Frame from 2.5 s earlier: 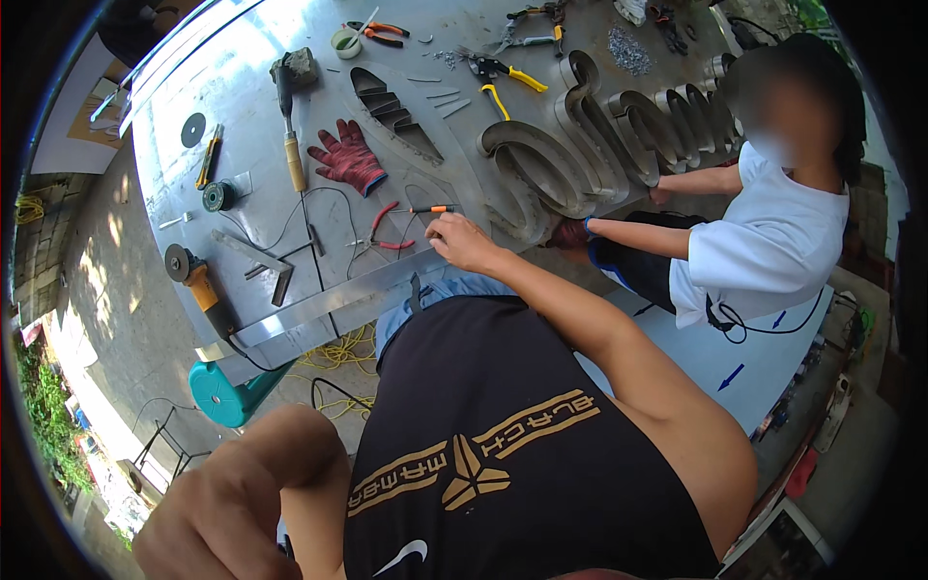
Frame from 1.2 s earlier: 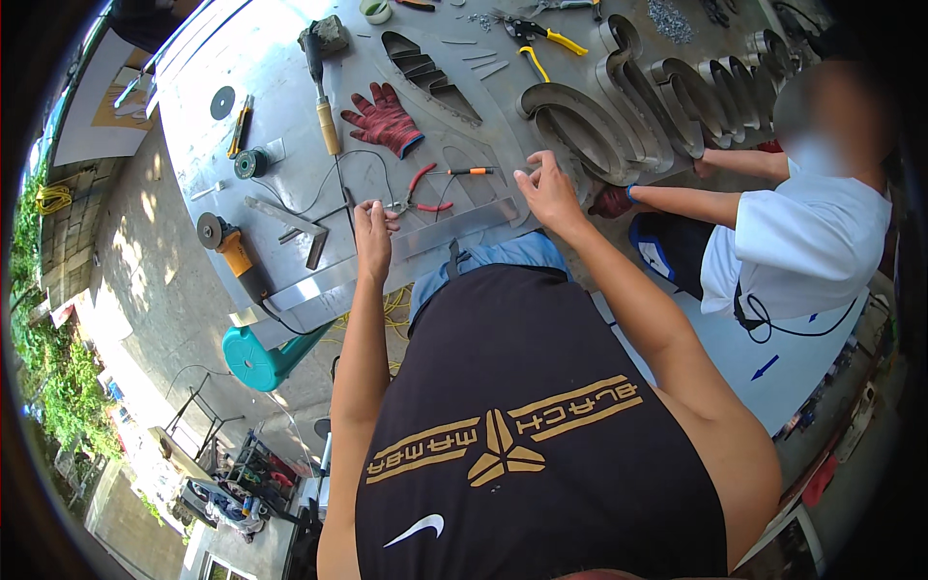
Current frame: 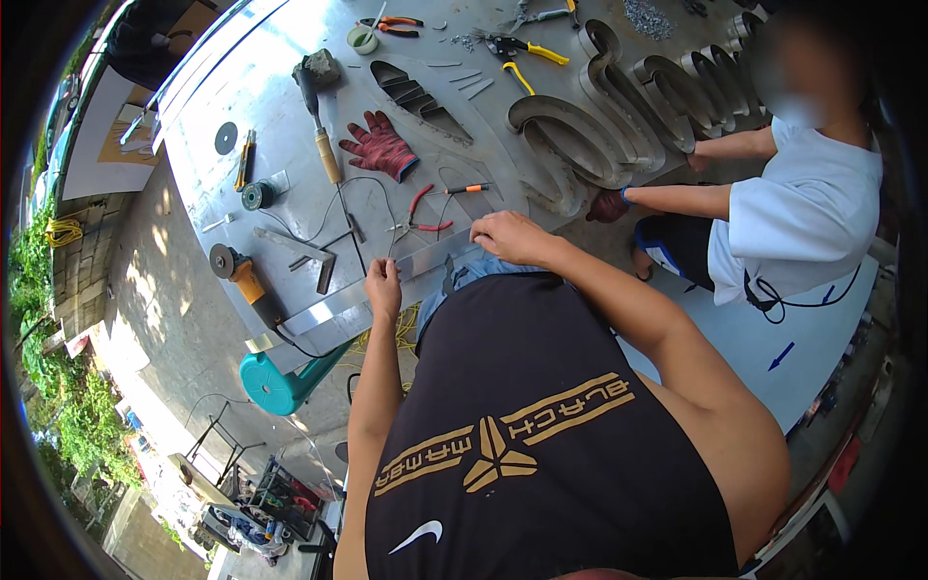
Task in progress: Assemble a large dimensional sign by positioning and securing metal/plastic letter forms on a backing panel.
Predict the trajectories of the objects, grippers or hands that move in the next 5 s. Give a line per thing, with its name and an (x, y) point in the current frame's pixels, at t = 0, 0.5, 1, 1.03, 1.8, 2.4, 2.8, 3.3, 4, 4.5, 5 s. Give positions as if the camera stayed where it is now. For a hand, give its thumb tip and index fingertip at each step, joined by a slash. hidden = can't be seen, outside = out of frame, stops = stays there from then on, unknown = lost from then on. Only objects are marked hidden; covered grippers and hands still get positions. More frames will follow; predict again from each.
long flat metal strip: (365, 289) (367, 286) (381, 267) stops
left hand: (391, 259)/(393, 263) (380, 258)/(384, 261) (430, 294)/(430, 297) (438, 292)/(438, 295) (469, 289)/(469, 292) (467, 295)/(469, 297) (464, 286)/(466, 289) (466, 282)/(467, 285) (474, 287)/(475, 289) (470, 290)/(470, 293) (445, 269)/(445, 274)
right hand: (480, 240)/(477, 238) (497, 267)/(494, 264) (561, 230)/(554, 219) (565, 231)/(558, 221) (593, 234)/(585, 226) (585, 238)/(579, 232) (588, 240)/(580, 233) (592, 238)/(584, 230) (595, 240)/(588, 234) (591, 239)/(584, 233) (569, 214)/(563, 208)

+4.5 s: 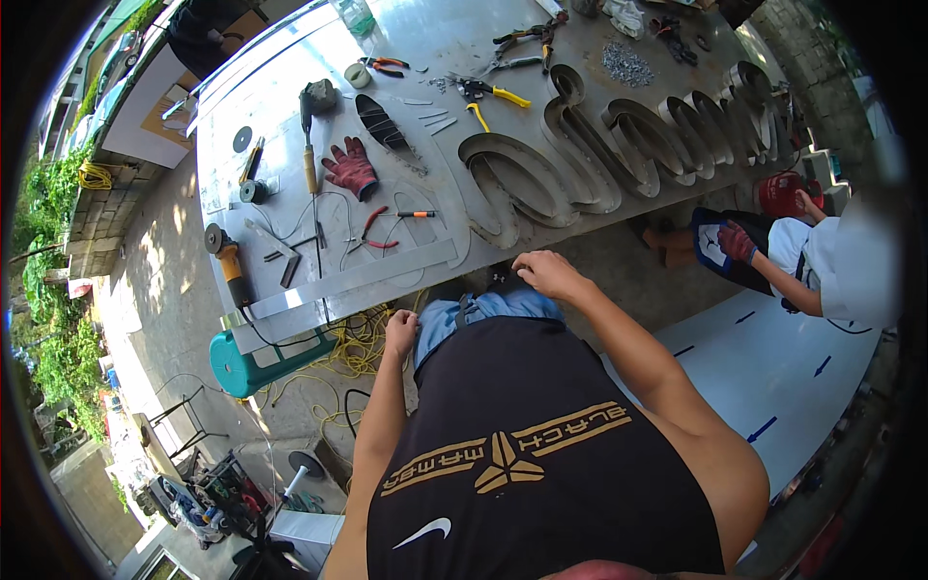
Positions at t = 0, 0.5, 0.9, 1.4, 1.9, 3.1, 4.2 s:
long flat metal strip: (344, 284) (348, 287) (344, 289) (342, 298) (344, 297) (331, 290) (316, 301)
yellow-handled tin snips: (480, 96) (480, 96) (480, 96) (479, 103) (474, 94) (308, 260) (301, 266)
left hand: (415, 314)/(415, 317) (395, 290)/(396, 295) (393, 272)/(392, 277) (397, 284)/(396, 288) (405, 260)/(402, 262) (307, 270)/(310, 270) (389, 251)/(374, 230)
right hand: (522, 274)/(519, 268) (497, 244)/(495, 239) (507, 160)/(504, 158) (506, 103)/(506, 93) (501, 92)/(502, 84) (431, 240)/(430, 234) (433, 217)/(429, 207)

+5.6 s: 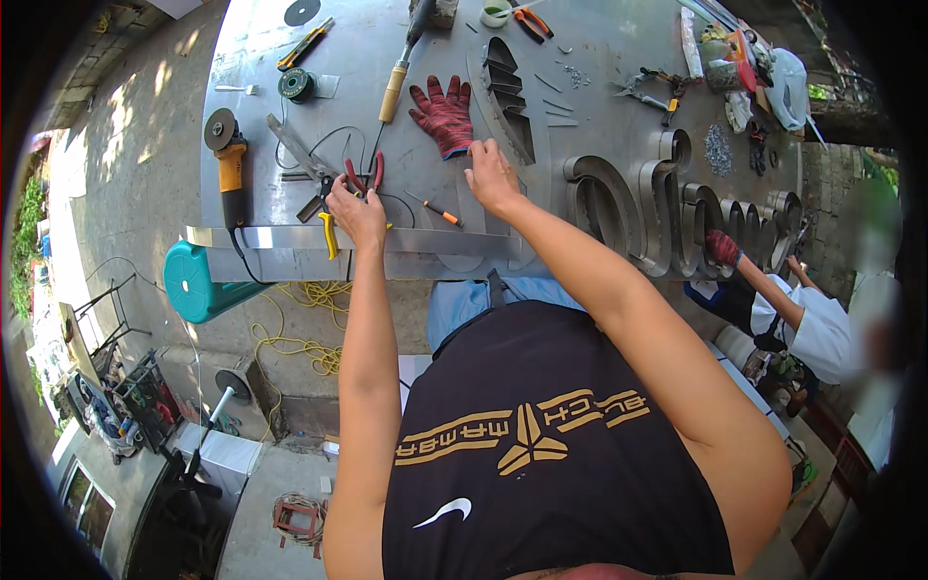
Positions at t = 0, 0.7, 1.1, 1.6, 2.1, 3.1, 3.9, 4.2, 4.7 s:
red knit work glove: (444, 116) (441, 150) (520, 204) (634, 300) (664, 366) (670, 371) (645, 359) (626, 357) (636, 377)
left hand: (371, 191)/(344, 178) (450, 184)/(463, 187) (490, 225)/(488, 219) (660, 337)/(676, 304) (670, 393)/(682, 373) (706, 392)/(720, 372) (684, 359)/(687, 343) (644, 367)/(648, 343) (654, 385)/(663, 353)
right hand: (466, 172)/(471, 153) (481, 176)/(484, 166) (524, 255)/(531, 253) (610, 356)/(619, 359) (640, 410)/(650, 407) (645, 413)/(658, 407) (618, 419)/(623, 415) (627, 401)/(634, 398) (626, 428)/(630, 430)

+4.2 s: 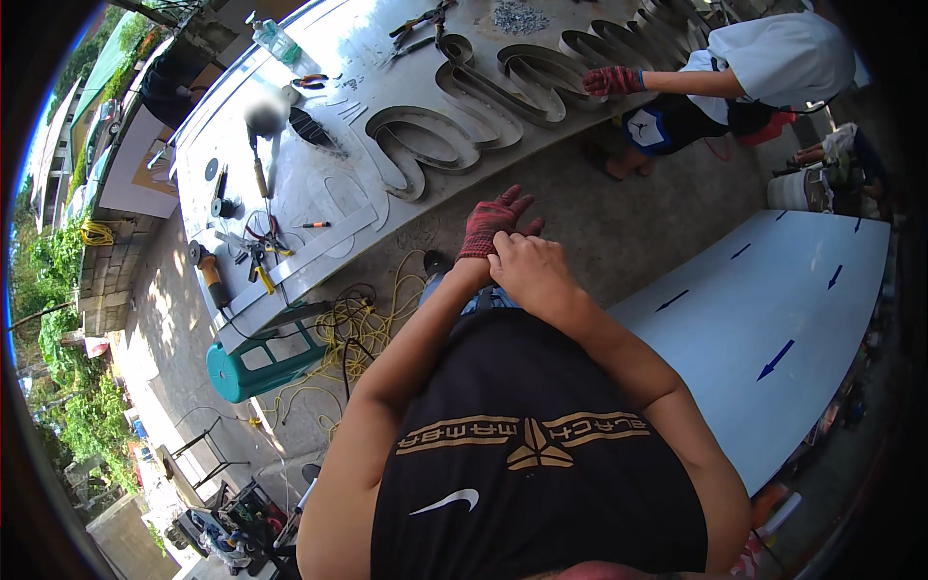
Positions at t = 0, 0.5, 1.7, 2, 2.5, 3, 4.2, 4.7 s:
red knit work glove: (496, 223) (493, 227) (440, 226) (466, 240) (463, 249) (462, 253) hidden hidden
left hand: (537, 221)/(527, 196) (537, 223)/(533, 188) (410, 187)/(480, 161) (444, 191)/(514, 176) (446, 202)/(517, 187) (429, 216)/(521, 195) (382, 214)/(371, 209) (385, 230)/(371, 213)
right hand: (493, 256)/(507, 249) (469, 276)/(482, 277) (541, 212)/(540, 207) (534, 223)/(530, 217) (534, 226)/(534, 221) (521, 231)/(515, 218) (511, 198)/(508, 184) (495, 171)/(499, 170)

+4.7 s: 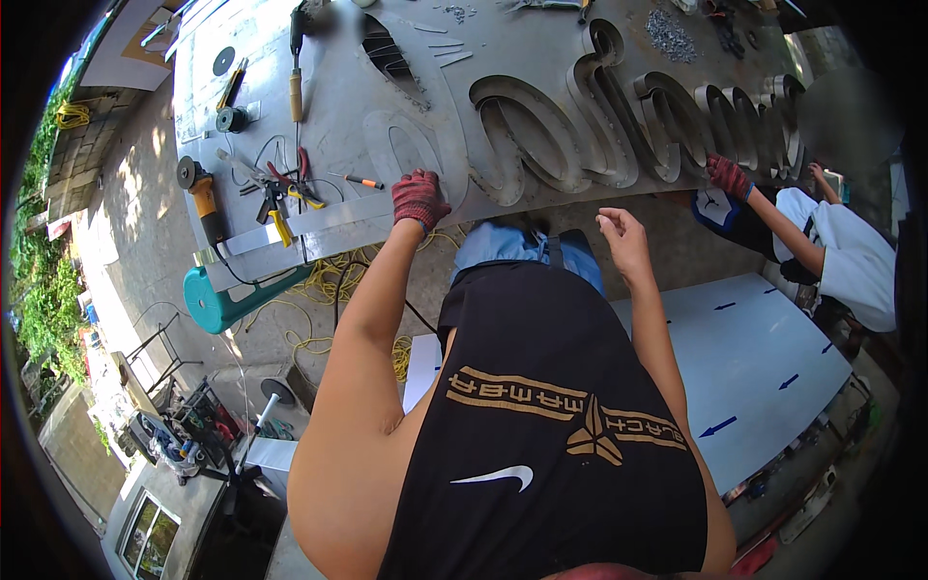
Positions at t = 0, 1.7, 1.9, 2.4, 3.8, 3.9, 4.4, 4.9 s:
left hand: (445, 207)/(431, 179) (455, 128)/(442, 119) (462, 128)/(449, 118) (459, 135)/(448, 131) (450, 158)/(452, 134) (451, 159)/(453, 135) (465, 149)/(467, 133) (467, 152)/(470, 133)
right hand: (602, 217)/(602, 211) (593, 212)/(591, 215) (598, 191)/(591, 197) (628, 182)/(622, 191) (652, 175)/(657, 181) (654, 176)/(658, 182) (666, 179)/(662, 178) (670, 182)/(664, 181)

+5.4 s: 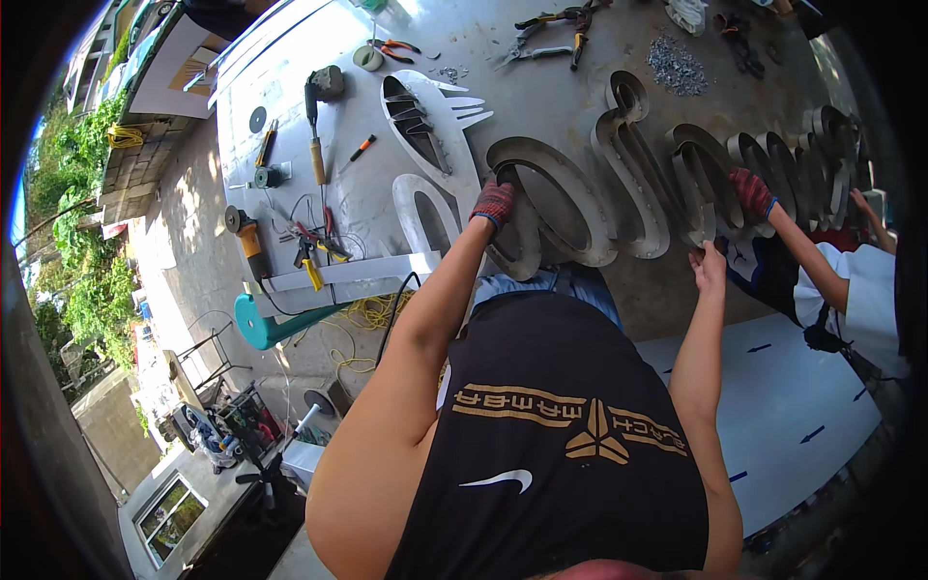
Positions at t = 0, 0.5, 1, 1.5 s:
left hand: (507, 196)/(506, 193) (515, 196)/(514, 193) (501, 216)/(501, 203) (490, 216)/(494, 193)
right hand: (705, 240)/(700, 237) (708, 239)/(704, 237) (696, 242)/(694, 239) (684, 235)/(685, 234)

